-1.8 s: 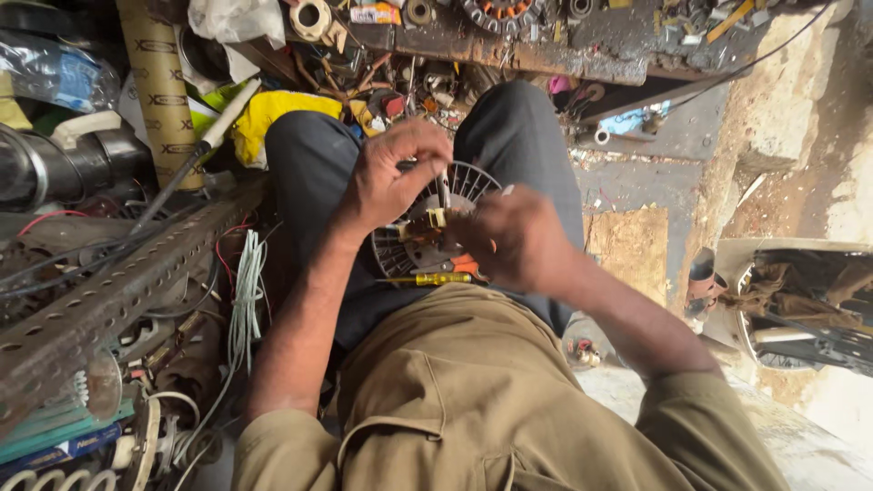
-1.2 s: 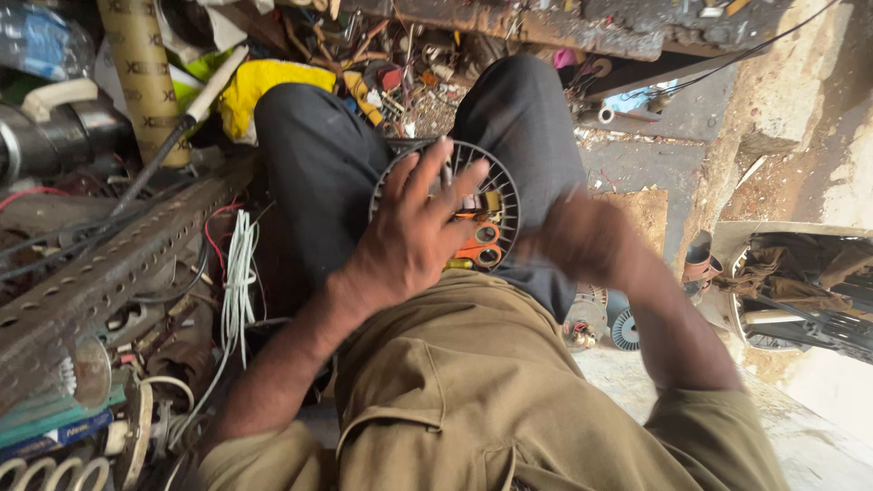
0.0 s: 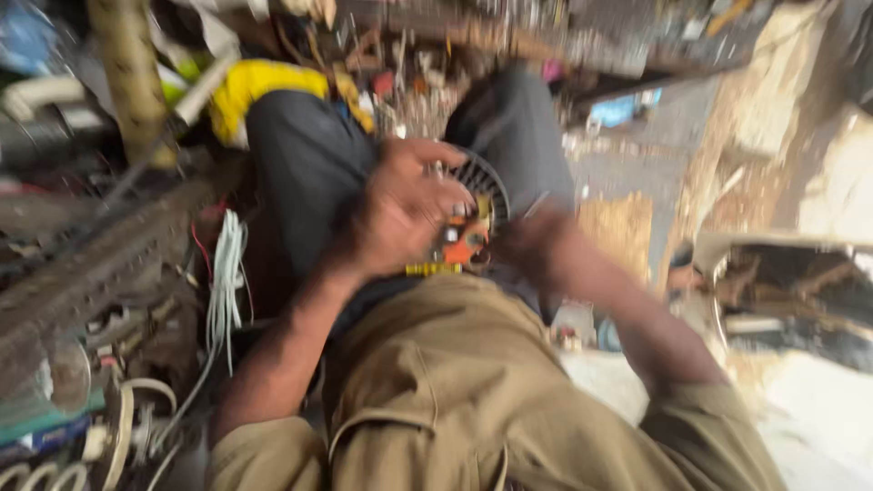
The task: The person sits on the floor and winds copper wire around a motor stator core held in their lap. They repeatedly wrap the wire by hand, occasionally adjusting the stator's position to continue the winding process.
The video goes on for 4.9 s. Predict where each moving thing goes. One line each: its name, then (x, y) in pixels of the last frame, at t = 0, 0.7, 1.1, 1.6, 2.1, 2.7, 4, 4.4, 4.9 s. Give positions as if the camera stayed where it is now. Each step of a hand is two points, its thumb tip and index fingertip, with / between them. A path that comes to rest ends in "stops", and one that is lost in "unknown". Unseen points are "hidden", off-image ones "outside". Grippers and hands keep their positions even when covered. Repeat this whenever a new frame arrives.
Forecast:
motor stator core with metal shaft: (454, 214) (447, 212) (442, 210) (428, 210) (442, 207) (436, 207) (440, 212) (442, 208) (449, 214)
thin copper wire: hidden hidden hidden hidden (487, 74) hidden (464, 132) hidden hidden
left hand: (457, 199)/(459, 198) (447, 228)/(456, 199) (440, 173)/(441, 166) (444, 195)/(448, 187) (462, 170)/(442, 158) (453, 179)/(444, 163) (434, 164)/(431, 157) (440, 218)/(435, 193) (439, 216)/(435, 209)
right hand: (487, 253)/(486, 244) (487, 197)/(490, 187) (489, 251)/(475, 236) (475, 217)/(481, 206) (472, 164)/(476, 156) (463, 205)/(468, 178) (488, 260)/(490, 255) (487, 137)/(490, 129) (462, 221)/(469, 209)

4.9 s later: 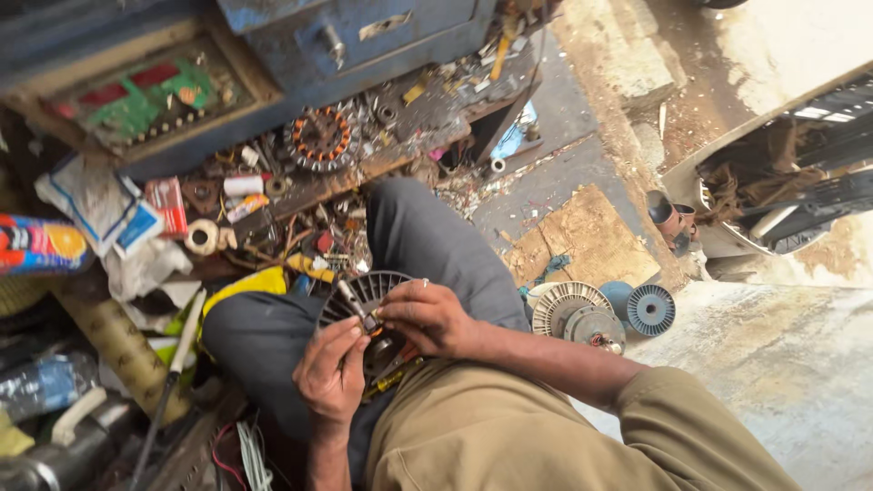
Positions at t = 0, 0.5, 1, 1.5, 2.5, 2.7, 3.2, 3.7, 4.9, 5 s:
motor stator core with metal shaft: (374, 327) (369, 313) (360, 303) (362, 295) (356, 320) (365, 310) (357, 314) (351, 319) (355, 318) (363, 309)
thin copper wire: hidden hidden hidden hidden (376, 186) (343, 204) (350, 219) (372, 199) (363, 212) (339, 195)
left hand: (367, 334)/(358, 331) (363, 317)/(355, 315) (496, 410)/(490, 398) (540, 450)/(537, 425) (362, 326)/(361, 312) (344, 288)/(333, 277) (356, 313)/(347, 306) (367, 321)/(364, 311) (364, 321)/(360, 312) (350, 291)/(345, 283)
right hand: (391, 324)/(386, 313) (385, 308)/(378, 301) (383, 280)/(376, 280) (379, 280)/(366, 283) (410, 293)/(403, 286) (358, 254)/(358, 245) (372, 263)/(371, 254) (391, 295)/(385, 287) (386, 273)/(381, 266) (371, 255)/(367, 249)

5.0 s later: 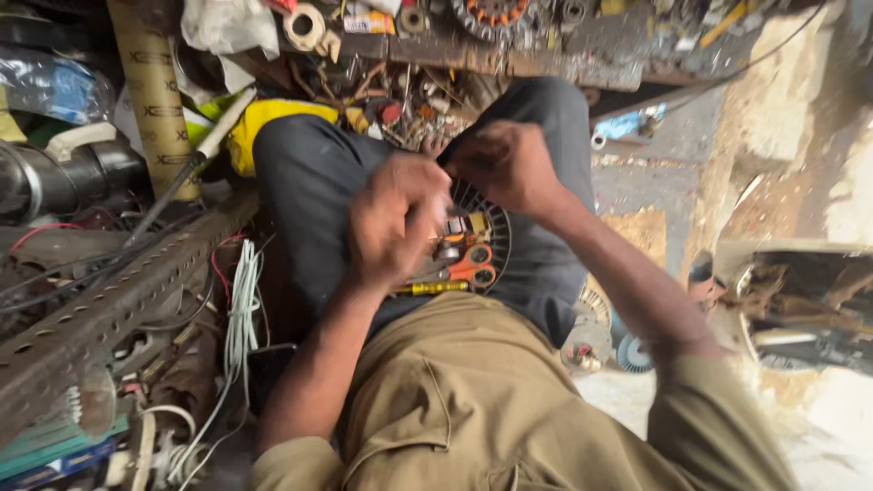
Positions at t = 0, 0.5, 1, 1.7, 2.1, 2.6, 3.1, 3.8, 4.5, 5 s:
motor stator core with metal shaft: (453, 226) (443, 229) (438, 228) (446, 227) (445, 231) (447, 231) (443, 230) (446, 232) (445, 230) (428, 229)
thin copper wire: (480, 93) (481, 118) (518, 116) (479, 108) (523, 130) hidden hidden (533, 156) (497, 146) hidden
left hand: (451, 201)/(450, 190) (448, 238)/(443, 230) (449, 243)/(458, 229) (459, 223)/(457, 207) (444, 235)/(443, 224) (445, 227)/(452, 218) (445, 202)/(441, 187) (440, 234)/(446, 224) (446, 258)/(447, 248) (449, 191)/(442, 185)
right hand: (472, 174)/(471, 166) (474, 183)/(476, 175) (478, 215)/(474, 205) (471, 171)/(469, 165) (486, 228)/(490, 218) (496, 270)/(480, 260) (480, 267)/(478, 262) (492, 224)/(492, 219) (500, 227)/(497, 218) (476, 229)/(473, 226)

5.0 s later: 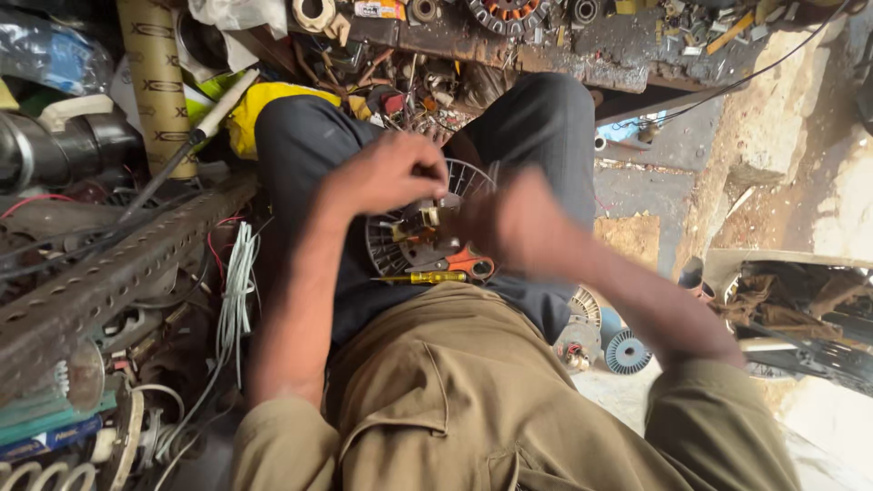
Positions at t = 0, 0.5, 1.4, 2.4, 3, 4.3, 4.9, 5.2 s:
motor stator core with metal shaft: (431, 221) (435, 220) (440, 222) (442, 223) (452, 222) (432, 219) (431, 221) (448, 217)
thin copper wire: hidden hidden (531, 121) hidden (550, 116) hidden hidden (488, 131)
left hand: (453, 185)/(447, 178) (460, 179)/(448, 170) (452, 231)/(454, 219) (453, 182)/(443, 173) (472, 210)/(474, 201) (454, 193)/(445, 180) (453, 191)/(448, 182) (445, 226)/(447, 218)
right hand: (479, 224)/(475, 220) (472, 182)/(467, 177) (487, 214)/(483, 203) (491, 172)/(488, 166) (510, 191)/(527, 180) (476, 234)/(480, 227) (475, 237)/(480, 235) (473, 181)/(477, 171)

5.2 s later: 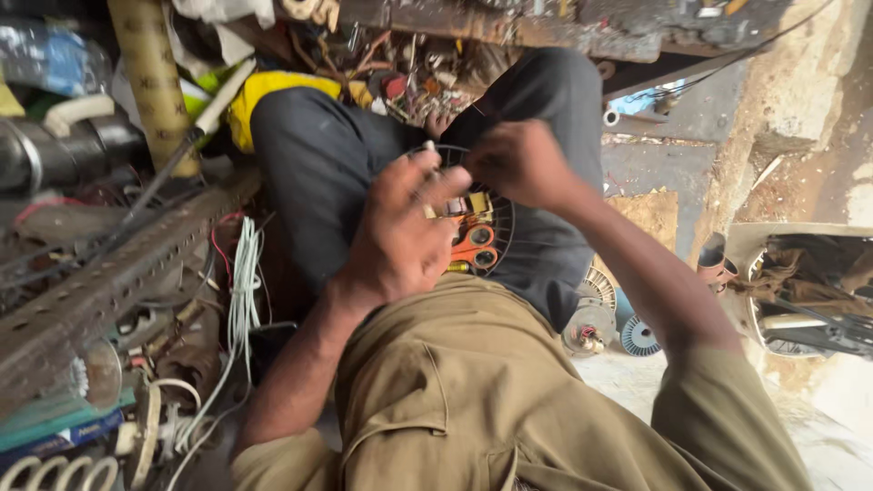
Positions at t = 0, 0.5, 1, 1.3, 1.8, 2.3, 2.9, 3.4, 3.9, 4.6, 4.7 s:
thin copper wire: (486, 115) (536, 105) (520, 115) (511, 121) (496, 129) hidden hidden hidden hidden hidden hidden
left hand: (442, 218)/(444, 210) (452, 223)/(453, 209) (441, 208)/(446, 192) (447, 169)/(436, 164) (452, 241)/(448, 230) (438, 180)/(440, 163) (438, 181)/(436, 168) (441, 170)/(437, 158) (453, 170)/(443, 157) (450, 178)/(444, 170) (437, 191)/(439, 181)
right hand: (472, 168)/(476, 157) (488, 204)/(485, 195) (494, 249)/(483, 236) (463, 144)/(464, 140) (489, 204)/(488, 194) (484, 241)/(475, 229) (482, 245)/(481, 239) (471, 203)/(473, 194) (462, 147)/(468, 141) (484, 222)/(486, 216) (500, 246)/(508, 236)

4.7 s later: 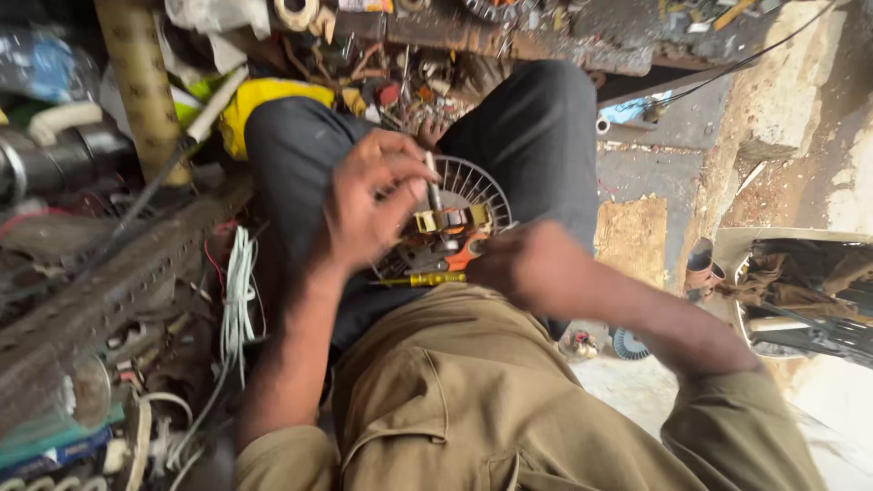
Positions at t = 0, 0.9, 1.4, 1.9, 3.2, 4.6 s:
motor stator core with metal shaft: (445, 221) (449, 220) (450, 219) (442, 224) (450, 216) (416, 217)
thin copper wire: hidden hidden (484, 111) (511, 112) hidden hidden
left hand: (434, 201)/(436, 191) (440, 183)/(435, 169) (452, 223)/(450, 213) (458, 244)/(455, 217) (450, 188)/(441, 183) (423, 226)/(423, 211)
right hand: (495, 254)/(504, 244) (467, 156)/(465, 152) (469, 171)/(471, 159) (478, 193)/(475, 181) (457, 156)/(464, 144) (420, 175)/(417, 163)

